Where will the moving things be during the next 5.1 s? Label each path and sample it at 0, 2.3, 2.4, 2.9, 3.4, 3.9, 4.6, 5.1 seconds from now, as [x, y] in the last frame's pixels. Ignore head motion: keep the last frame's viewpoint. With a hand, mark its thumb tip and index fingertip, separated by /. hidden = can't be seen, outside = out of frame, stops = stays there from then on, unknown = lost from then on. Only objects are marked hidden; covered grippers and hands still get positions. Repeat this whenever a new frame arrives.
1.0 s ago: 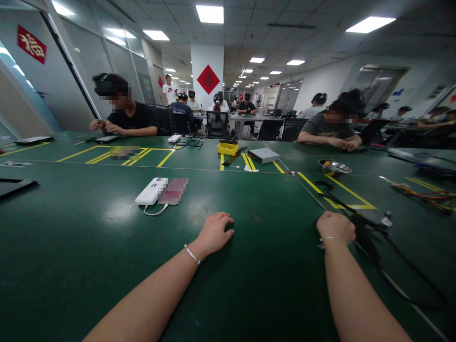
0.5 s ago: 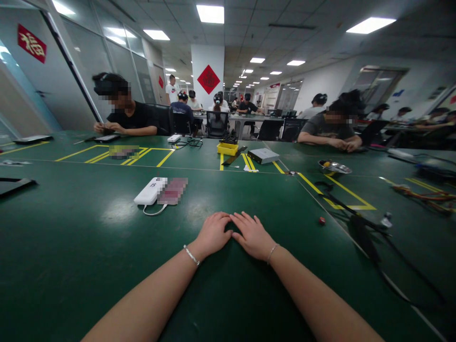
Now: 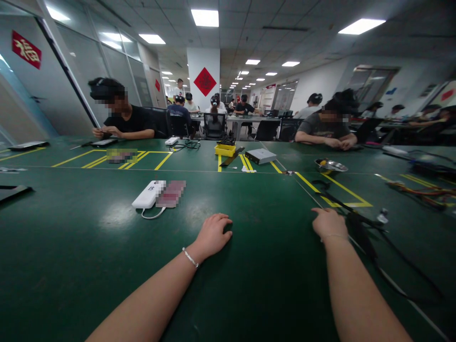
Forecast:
left hand: [231, 233]/[233, 223] [228, 217]/[230, 215] [230, 218]/[230, 217] [234, 229]/[230, 221] [230, 217]/[232, 217] [233, 226]/[227, 219] [231, 218]/[232, 219] [232, 217]/[230, 224]

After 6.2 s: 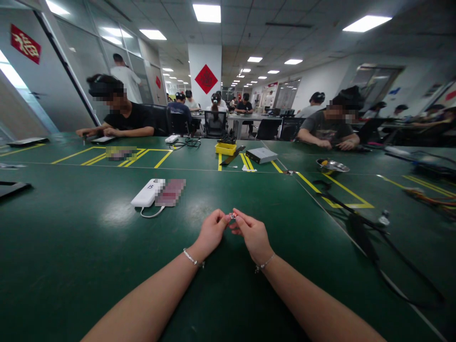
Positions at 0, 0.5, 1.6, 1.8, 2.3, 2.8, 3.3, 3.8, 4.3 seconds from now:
small red and silver metal component: [232, 217] [231, 219] [305, 218] [317, 218] [317, 218] hidden hidden hidden [233, 224]
small orange cap: [234, 215] [232, 215] [305, 216] [317, 216] stops
left hand: [230, 216]/[226, 224] [231, 217]/[227, 225] [228, 225]/[232, 222] [227, 225]/[232, 219] [230, 232]/[234, 221] [231, 233]/[234, 222] [231, 233]/[234, 222] [233, 231]/[235, 222] [233, 220]/[236, 219]
right hand: [235, 217]/[232, 210] [233, 217]/[231, 210] [316, 212]/[315, 210] [277, 207]/[274, 198] [261, 217]/[256, 209] [315, 220]/[309, 214] [311, 211]/[308, 212] [302, 206]/[303, 207] [239, 222]/[236, 211]

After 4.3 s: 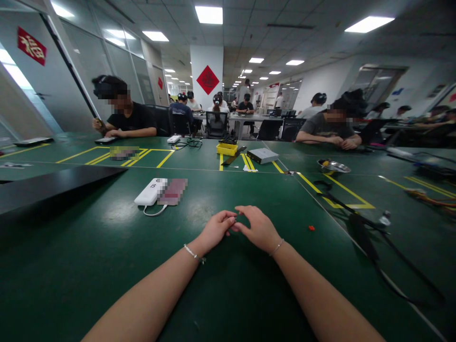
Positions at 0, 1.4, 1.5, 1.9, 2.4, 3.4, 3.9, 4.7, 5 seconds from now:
small red and silver metal component: [234, 222] [233, 215] [234, 217] [234, 214] [232, 214] [232, 213] [239, 219] [233, 215] [233, 215]
small orange cap: [311, 228] [244, 220] [244, 220] [240, 216] [240, 215] [243, 214] [242, 216] [236, 211] [235, 211]
right hand: [240, 221]/[238, 210] [244, 218]/[242, 216] [243, 218]/[243, 217] [242, 216]/[240, 215] [242, 217]/[240, 214] [245, 212]/[244, 216] [241, 212]/[241, 214] [242, 211]/[233, 210] [241, 211]/[233, 210]

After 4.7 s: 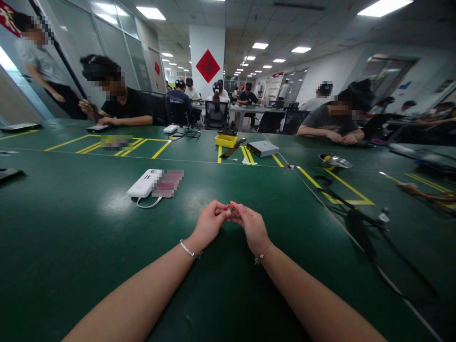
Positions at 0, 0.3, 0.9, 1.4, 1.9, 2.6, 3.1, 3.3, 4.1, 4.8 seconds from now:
small red and silver metal component: [229, 210] [230, 209] [232, 212] hidden hidden [315, 214] [292, 215] [281, 215] [236, 215] [220, 207]
small orange cap: [232, 206] [232, 206] [235, 208] hidden hidden [316, 213] [316, 213] [316, 213] [316, 213] hidden
left hand: [231, 212]/[227, 211] [231, 213]/[227, 211] [232, 215]/[226, 212] [229, 218]/[228, 211] [223, 216]/[224, 213] [227, 222]/[230, 210] [227, 222]/[230, 211] unknown
right hand: [239, 205]/[231, 203] [239, 206]/[230, 204] [236, 208]/[230, 206] [290, 201]/[288, 199] [318, 209]/[320, 208] [247, 218]/[240, 209] [316, 217]/[309, 210] [312, 215]/[305, 209] [243, 215]/[236, 208] [312, 215]/[310, 208]

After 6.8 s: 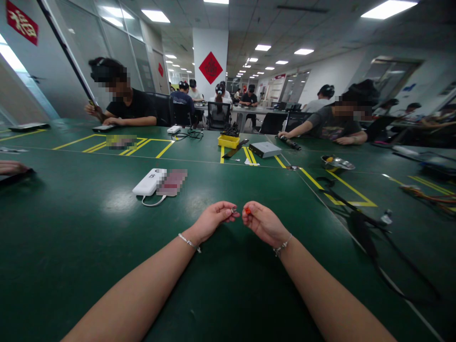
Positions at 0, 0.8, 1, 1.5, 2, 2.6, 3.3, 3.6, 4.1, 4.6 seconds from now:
small red and silver metal component: [233, 211] [232, 210] [234, 210] [234, 209] [232, 208] [263, 201] [291, 208] [303, 210] [324, 215] [313, 208]
small orange cap: [247, 211] [240, 210] [240, 208] [237, 207] [235, 206] hidden hidden hidden [325, 214] hidden
left hand: [234, 212]/[235, 208] [235, 215]/[236, 208] [236, 215]/[234, 210] [234, 213]/[232, 211] [232, 212]/[231, 209] [230, 215]/[232, 207] [226, 215]/[230, 214] [227, 216]/[231, 214] [231, 224]/[236, 213] [232, 225]/[236, 213]
right hand: [250, 206]/[246, 209] [241, 211]/[241, 208] [240, 212]/[242, 207] [238, 211]/[236, 205] [236, 213]/[234, 204] [266, 200]/[265, 198] [324, 215]/[321, 215] [316, 205]/[316, 197] [234, 223]/[231, 211] [322, 217]/[318, 207]

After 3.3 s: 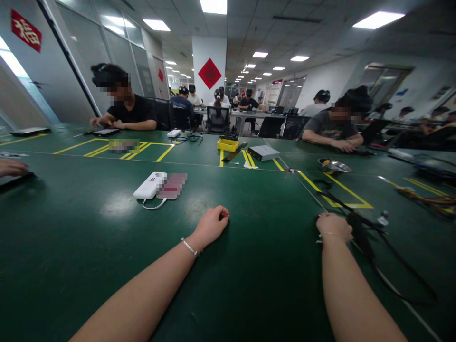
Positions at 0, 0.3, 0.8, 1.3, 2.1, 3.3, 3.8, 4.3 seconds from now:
small red and silver metal component: [289, 210] [301, 212] [321, 217] [311, 210] [296, 199] [223, 206] [229, 212] [233, 214]
small orange cap: hidden hidden [322, 216] hidden hidden hidden hidden [240, 214]
left hand: [226, 218]/[229, 216] [227, 218]/[230, 216] [231, 226]/[236, 215] [231, 227]/[236, 216] [233, 226]/[236, 216] [228, 210]/[226, 205] [235, 217]/[230, 211] [236, 221]/[232, 214]
right hand: [322, 217]/[319, 217] [314, 207]/[314, 199] [234, 225]/[231, 213] [320, 218]/[316, 209] [296, 203]/[294, 199] [312, 215]/[311, 215] [241, 215]/[237, 214] [239, 218]/[238, 213]

